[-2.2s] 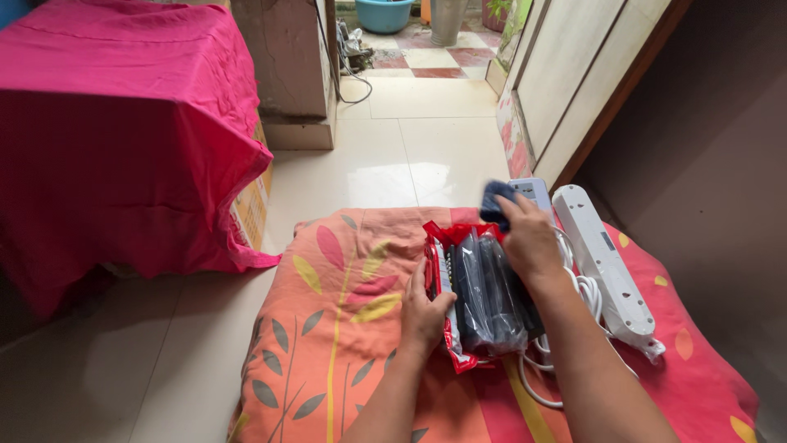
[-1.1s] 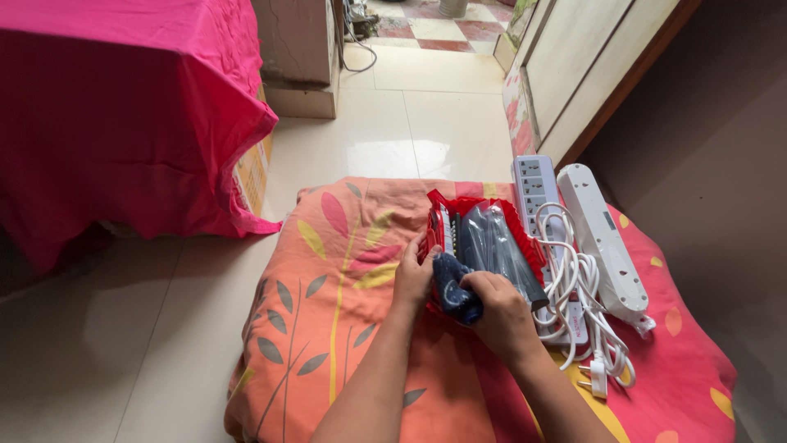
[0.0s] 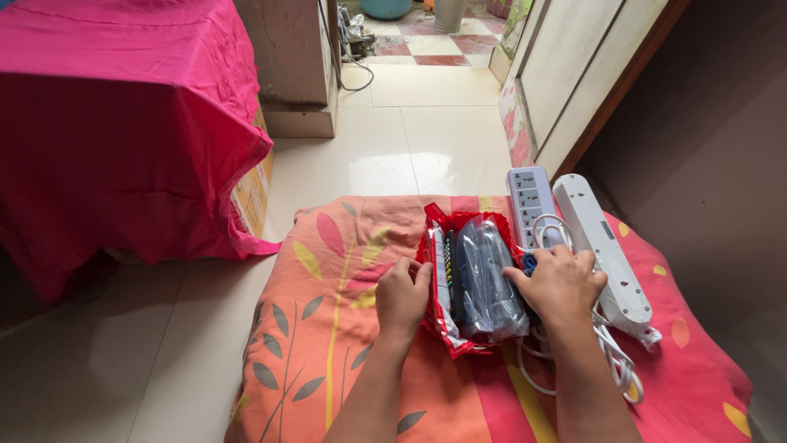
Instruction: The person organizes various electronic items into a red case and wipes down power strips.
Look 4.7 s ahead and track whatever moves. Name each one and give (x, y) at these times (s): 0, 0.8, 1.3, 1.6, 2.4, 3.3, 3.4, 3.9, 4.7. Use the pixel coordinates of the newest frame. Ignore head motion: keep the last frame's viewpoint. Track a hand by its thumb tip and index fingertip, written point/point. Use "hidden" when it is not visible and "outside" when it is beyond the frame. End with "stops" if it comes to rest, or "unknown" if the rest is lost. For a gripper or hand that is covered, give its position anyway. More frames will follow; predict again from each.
dark blue cloth: (528, 263) (547, 257) (443, 262) (423, 282) (509, 264) (566, 298) (568, 298) (575, 301) (521, 260)
red silicone basket holding packets: (477, 278) (475, 266) (380, 277) (373, 294) (372, 290) (372, 290) (372, 290) (380, 292) (378, 295)
red and white packet: (440, 282) (434, 274) (337, 280) (337, 297) (344, 293) stops
black items in clear plastic: (487, 281) (484, 270) (382, 285) (374, 300) (382, 299) stops
left hand: (429, 263)/(418, 270) (408, 254)/(408, 260) (303, 253)/(304, 262) (310, 273)/(310, 278) (395, 290)/(389, 285) (447, 317)/(433, 308) (446, 324)/(432, 308) (435, 325)/(435, 282) (435, 330)/(427, 295)
right hand: (505, 271)/(534, 255) (529, 249)/(543, 256) (428, 258)/(444, 261) (413, 279)/(430, 278) (544, 244)/(539, 234) (524, 259)/(523, 259) (526, 258)/(526, 261) (529, 260)/(531, 265) (511, 254)/(524, 256)

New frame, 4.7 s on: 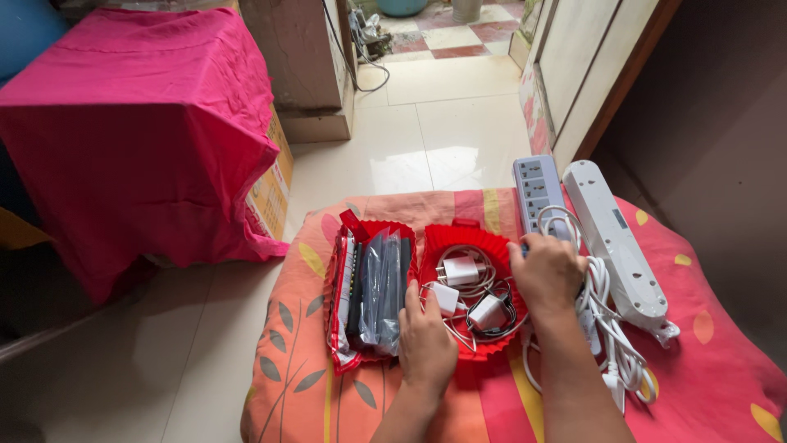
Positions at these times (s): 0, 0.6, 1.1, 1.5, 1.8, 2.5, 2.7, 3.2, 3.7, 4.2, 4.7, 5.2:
dark blue cloth: (524, 249) (523, 241) (427, 264) (484, 246) (475, 247) (452, 261) (441, 296) (407, 251) (339, 261) (478, 305) (439, 328) (456, 330)
red silicone basket holding packets: (379, 289) (379, 289) (376, 287) (376, 287) (375, 289) (376, 286) (378, 287) (375, 286) (377, 292) (357, 284) (371, 287) (390, 287)
red and white packet: (343, 293) (343, 293) (346, 278) (347, 277) (344, 281) (344, 276) (346, 277) (344, 280) (345, 287) (333, 281) (341, 274) (362, 279)
black items in clear plastic: (382, 289) (382, 289) (382, 289) (382, 289) (382, 289) (382, 289) (382, 289) (382, 289) (382, 289) (354, 277) (357, 298) (357, 298)
left hand: (434, 321)/(426, 287) (357, 309)/(343, 291) (343, 305)/(319, 276) (347, 303)/(322, 282) (348, 305)/(325, 285) (348, 304)/(328, 285) (345, 304)/(330, 285) (336, 311)/(326, 284) (342, 311)/(337, 296) (389, 325)/(387, 311) (364, 316)/(327, 285) (380, 324)/(350, 287)
right hand: (513, 243)/(527, 245) (548, 224)/(542, 208) (438, 280)/(430, 256) (502, 259)/(484, 237) (491, 265)/(473, 250) (474, 280)/(458, 267) (464, 305)/(448, 292) (420, 273)/(409, 263) (368, 283)/(357, 274) (483, 248)/(469, 264) (426, 288)/(432, 288) (443, 284)/(446, 295)

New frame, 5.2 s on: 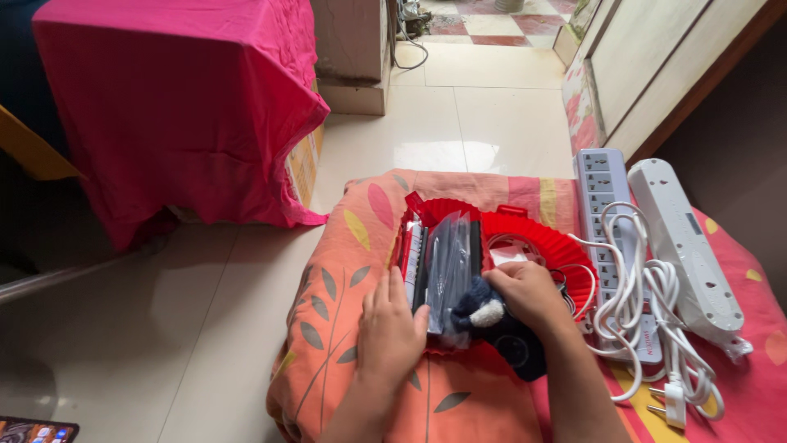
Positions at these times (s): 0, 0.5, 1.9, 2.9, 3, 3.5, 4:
dark blue cloth: (498, 324) (519, 328) (455, 258) (458, 217) (443, 210) (431, 330) (561, 209)
red and white packet: (411, 258) (405, 281) (420, 246) (404, 263) (401, 265) (400, 266) (411, 272)
left hand: (425, 308)/(397, 265) (478, 310)/(464, 255) (422, 281)/(409, 252) (409, 302)/(391, 291) (406, 303)/(389, 290) (397, 302)/(380, 284) (437, 310)/(434, 288)
right hand: (489, 275)/(489, 287) (505, 284)/(504, 297) (475, 293)/(451, 273) (470, 245)/(451, 233) (461, 244)/(441, 226) (473, 328)/(448, 329) (565, 249)/(557, 221)

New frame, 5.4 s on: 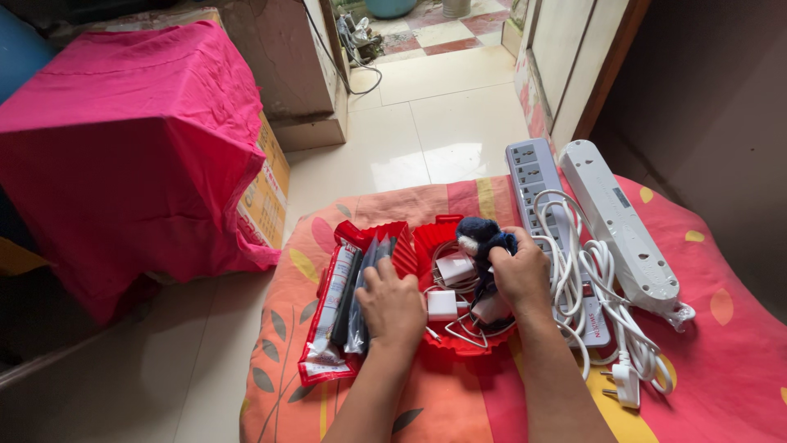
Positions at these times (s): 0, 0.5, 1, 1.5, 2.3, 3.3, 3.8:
dark blue cloth: (484, 246) (422, 281) (423, 281) (512, 232) (490, 227) (429, 268) (483, 213)
red silicone basket holding chargers: (465, 285) (465, 285) (465, 285) (465, 285) (448, 279) stops
left hand: (420, 294)/(406, 290) (405, 292)/(395, 291) (405, 295)/(396, 295) (405, 292)/(396, 297) (482, 315)/(484, 294) (406, 285)/(398, 269) (405, 280)/(400, 275)
right hand: (495, 249)/(500, 232) (422, 314)/(423, 276) (422, 299)/(425, 265) (504, 251)/(518, 226) (484, 244)/(501, 222) (448, 273)/(431, 258) (484, 238)/(473, 214)

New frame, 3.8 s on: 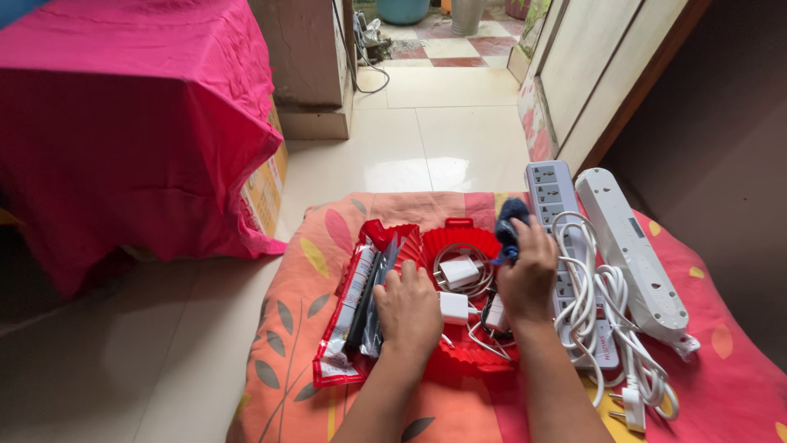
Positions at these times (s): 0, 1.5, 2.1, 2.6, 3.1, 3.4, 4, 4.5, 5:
dark blue cloth: (510, 228) (486, 305) (513, 230) (643, 204) (589, 180) (596, 186) (620, 231) (595, 336) (611, 345)
left hand: (425, 286)/(419, 280) (424, 289)/(428, 277) (430, 289)/(428, 282) (442, 290)/(435, 275) (448, 277)/(444, 265) (452, 280)/(449, 270) (452, 279)/(450, 268) (483, 305)/(485, 296) (530, 366)/(523, 352)
right hand: (507, 252)/(501, 227) (511, 320)/(485, 310) (526, 254)/(520, 224) (610, 230)/(645, 203) (604, 202)/(595, 173) (617, 203)/(604, 180) (652, 257)/(625, 223) (627, 376)/(591, 346) (624, 379)/(613, 352)

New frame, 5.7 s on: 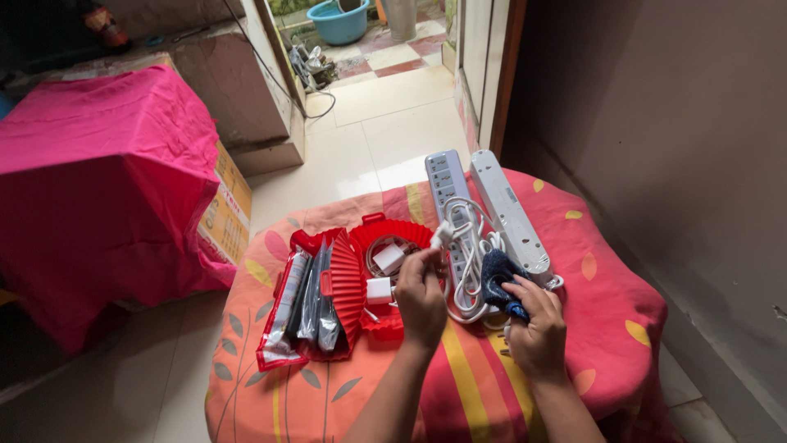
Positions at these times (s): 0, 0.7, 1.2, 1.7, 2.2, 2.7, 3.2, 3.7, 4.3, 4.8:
dark blue cloth: (500, 281) (508, 280) (506, 279) (507, 277) (566, 237) (522, 236) (526, 239) (524, 239) (505, 311) (524, 303)
lavender-grey power strip: (459, 231) (459, 231) (459, 231) (459, 231) (459, 231) (459, 231) (459, 231) (459, 231) (451, 239) (463, 247)
white coiled cord with plug: (465, 258) (468, 241) (475, 264) (472, 262) (462, 239) (462, 242) stops
white cord with three-pin plug: (510, 333) (510, 333) (510, 333) (510, 333) (510, 333) (510, 333) (504, 313) (500, 292) hidden hidden
left hand: (429, 264)/(438, 253) (481, 221)/(468, 184) (482, 202)/(482, 187) (483, 190)/(481, 170) (462, 293)/(455, 289) (480, 314)/(457, 277) (512, 335)/(508, 332) (511, 313)/(509, 309) (444, 180)/(431, 153) (438, 169)/(439, 154)
right hand: (517, 310)/(508, 283) (525, 311)/(515, 282) (524, 312)/(515, 281) (525, 312)/(516, 281) (568, 258)/(579, 241) (519, 256)/(529, 236) (505, 260)/(538, 235) (509, 262)/(532, 241) (505, 339)/(493, 297) (525, 327)/(515, 300)

